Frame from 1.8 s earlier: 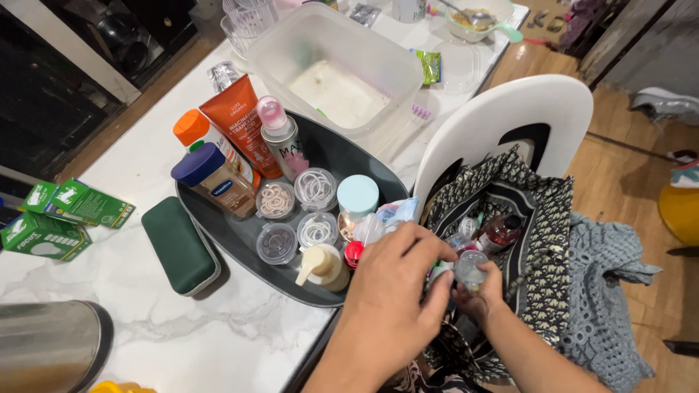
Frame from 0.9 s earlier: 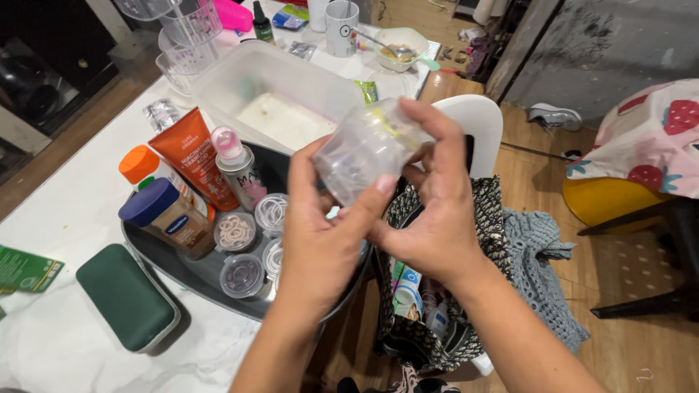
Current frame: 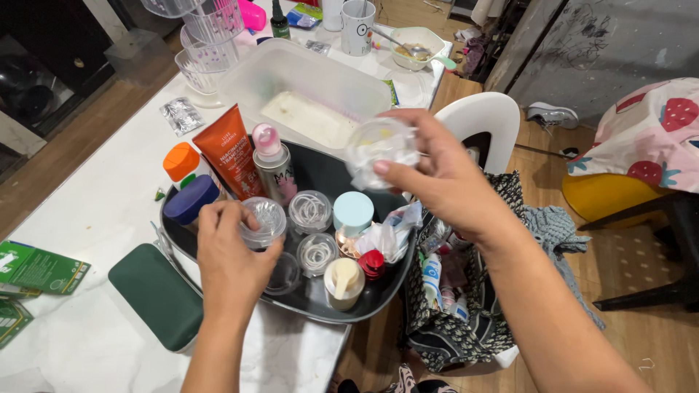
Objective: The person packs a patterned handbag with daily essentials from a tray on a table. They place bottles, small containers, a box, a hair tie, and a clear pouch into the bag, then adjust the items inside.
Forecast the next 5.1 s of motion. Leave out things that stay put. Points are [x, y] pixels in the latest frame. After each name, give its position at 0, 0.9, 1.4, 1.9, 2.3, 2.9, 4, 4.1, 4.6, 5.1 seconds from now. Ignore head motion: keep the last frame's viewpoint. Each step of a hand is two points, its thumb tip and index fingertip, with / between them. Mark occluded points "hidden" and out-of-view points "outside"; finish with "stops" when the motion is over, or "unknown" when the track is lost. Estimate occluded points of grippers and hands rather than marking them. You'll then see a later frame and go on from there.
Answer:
clear cup with white and yellow items: [382, 152] [290, 217] [292, 273] [296, 284] stops
clear cup with small silvery items: [261, 222] [276, 232] [283, 236] stops
white bottle with blue label: [431, 278] [431, 278] [431, 278] [431, 278] [431, 278] [441, 283] [292, 143] [290, 156] [233, 195] [233, 197]
left hand: [277, 238]/[249, 226] [262, 212]/[265, 201] [273, 263]/[273, 253] [275, 262]/[275, 260] [298, 226]/[288, 229] [286, 237]/[280, 239] [221, 345]/[221, 340] [215, 346]/[216, 340] [210, 300]/[204, 290] [250, 260]/[240, 229]
right hand: [380, 172]/[382, 122] [287, 217]/[284, 186] [449, 147]/[441, 120] [557, 205]/[545, 200] [444, 272]/[443, 279] [448, 279]/[442, 287] [294, 167]/[279, 128] [296, 179]/[278, 141] [235, 212]/[198, 177] [227, 218]/[208, 187]

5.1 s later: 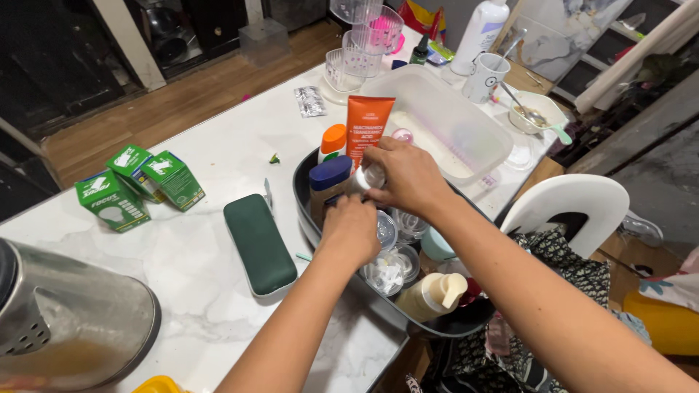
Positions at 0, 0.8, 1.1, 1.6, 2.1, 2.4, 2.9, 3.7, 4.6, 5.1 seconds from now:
white bottle with blue label: [366, 181] [362, 192] [350, 194] stops
small white dropper bottle: hidden hidden hidden hidden hidden hidden [611, 278] [347, 206] [329, 232] [321, 242]
left hand: [367, 238]/[365, 210] [383, 234]/[367, 230] [366, 221]/[357, 215] [600, 257]/[592, 246] [621, 338]/[606, 324] [601, 332]/[586, 321] [656, 298]/[634, 270] [353, 198]/[346, 188] [336, 229]/[327, 217] [544, 282]/[552, 266]
right hand: [372, 194]/[370, 164] [379, 188]/[360, 172] [457, 205]/[446, 177] [534, 320]/[518, 324] [518, 341]/[507, 331] [494, 361]/[484, 361] [640, 257]/[596, 260] [610, 178]/[588, 165] outside [493, 320]/[483, 321]

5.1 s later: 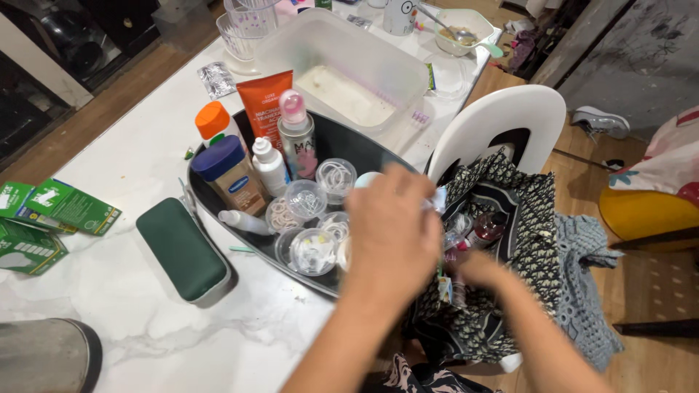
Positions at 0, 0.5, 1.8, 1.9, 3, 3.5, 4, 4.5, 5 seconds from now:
white and orange medicine box: hidden hidden hidden hidden [386, 165] [352, 76] [270, 180] [250, 202] [247, 220]
left hand: [432, 215]/[434, 197] [492, 253]/[490, 246] [501, 240]/[499, 233] [500, 240]/[498, 233] [379, 221]/[343, 179] [178, 289]/[145, 258] [211, 299]/[193, 267] [252, 279]/[233, 246] [358, 244]/[350, 222]
right hand: [441, 252]/[434, 255] [478, 250]/[474, 245] [450, 301]/[447, 276] [448, 305]/[449, 272] [410, 182]/[387, 107] [320, 101]/[318, 49] [242, 191]/[206, 182] [247, 222]/[206, 189] [491, 168]/[488, 163]

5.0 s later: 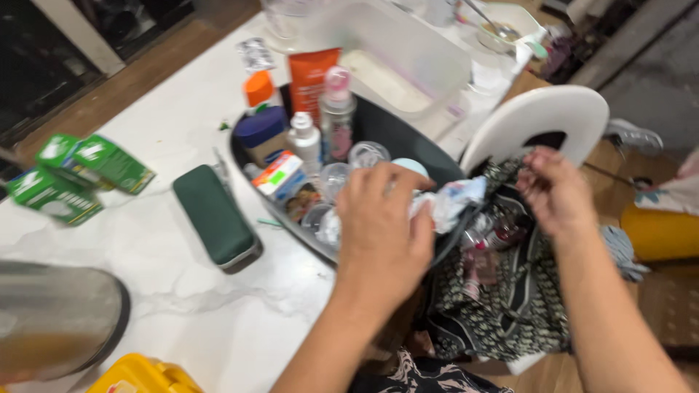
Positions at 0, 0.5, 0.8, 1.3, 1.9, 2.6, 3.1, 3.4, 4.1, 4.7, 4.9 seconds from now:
pink hair tool wrapped in white cord: hidden hidden hidden hidden [543, 287] [482, 53] [396, 99] [397, 102] [399, 107] stops
left hand: [427, 210]/[423, 188] [578, 274]/[581, 256] [530, 303]/[515, 271] [526, 281]/[508, 260] [579, 264]/[575, 249] [570, 190]/[584, 182] [505, 211]/[515, 202] [522, 204]/[531, 196] [622, 221]/[626, 216] [606, 236]/[604, 229] [589, 236]/[585, 231]
right hand: [540, 161]/[537, 157] [524, 253]/[508, 247] [517, 276]/[507, 275] [475, 282]/[467, 287] [506, 264]/[520, 285] [485, 82]/[483, 65] [402, 110]/[388, 99] [407, 106]/[395, 106] [526, 242]/[515, 245] [488, 249]/[482, 242] [481, 247]/[493, 240]

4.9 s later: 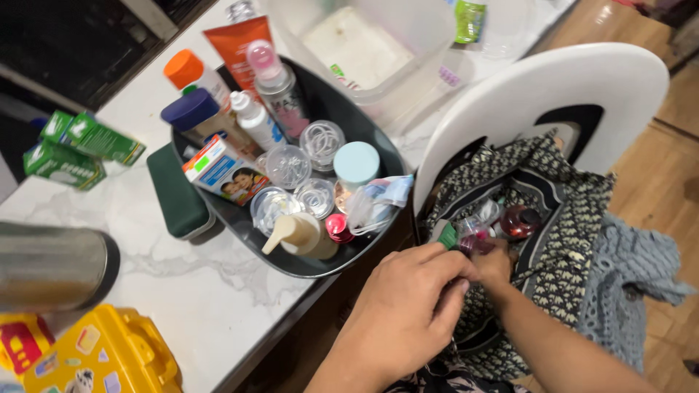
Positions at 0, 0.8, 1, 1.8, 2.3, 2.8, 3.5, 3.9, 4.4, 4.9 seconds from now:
clear cup with pink and purple items: hidden hidden [471, 241] [457, 255] [275, 174] [319, 206] stops
clear cup with white hair ties: [486, 212] [486, 212] [484, 212] [481, 212] [575, 121] [331, 77] [275, 142] [297, 145] [308, 173] [298, 169]
left hand: [463, 289]/[465, 280] [485, 263]/[498, 211] [484, 238]/[482, 215] [465, 245]/[467, 223] [254, 145]/[258, 141] [293, 183]/[287, 178] [258, 180]/[259, 172] [237, 167]/[240, 153] [247, 173]/[254, 158] [354, 199]/[368, 192]
right hand: [474, 246]/[491, 240] [497, 242]/[474, 237] [505, 214]/[495, 213] [487, 213]/[478, 224] [601, 142]/[588, 123] [295, 69]/[328, 76] [220, 164]/[236, 125] [252, 164]/[261, 126] [257, 149]/[270, 123] [551, 154]/[547, 157]

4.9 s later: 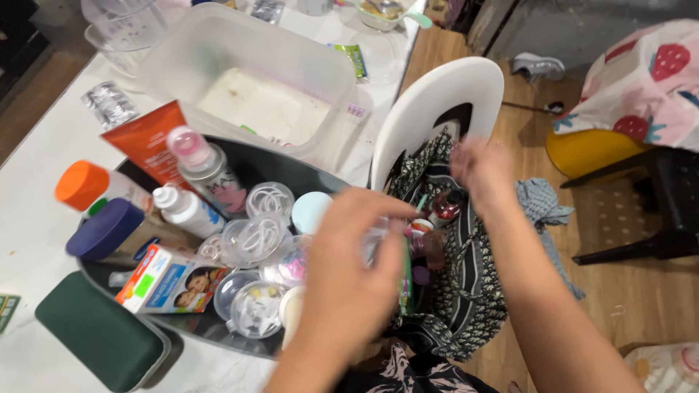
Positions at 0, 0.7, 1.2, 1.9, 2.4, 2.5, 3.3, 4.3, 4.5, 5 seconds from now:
pink perfume bottle with silver cap: [433, 249] [433, 249] [433, 249] hidden hidden hidden [463, 272] [203, 245] [207, 233] [196, 226]
clear cup of pink hair ties with white jar: [419, 229] [419, 229] [419, 229] [419, 229] [419, 221] [422, 220] hidden [431, 178] [386, 185] [251, 263]
left hand: [398, 227]/[408, 216] [482, 267]/[471, 244] [484, 275]/[474, 254] [451, 262]/[453, 242] [467, 256]/[448, 254] [471, 260]/[450, 257] [480, 220]/[462, 224] [231, 267]/[207, 234] [242, 256]/[211, 234] [212, 258]/[186, 237]
right hand: [468, 139]/[464, 142] [433, 258]/[428, 256] [427, 257]/[431, 252] [428, 250]/[428, 261] [423, 251]/[422, 210] [423, 251]/[418, 213] [421, 235]/[411, 238] [475, 171]/[426, 150] [428, 195]/[388, 162] [255, 302]/[225, 259]

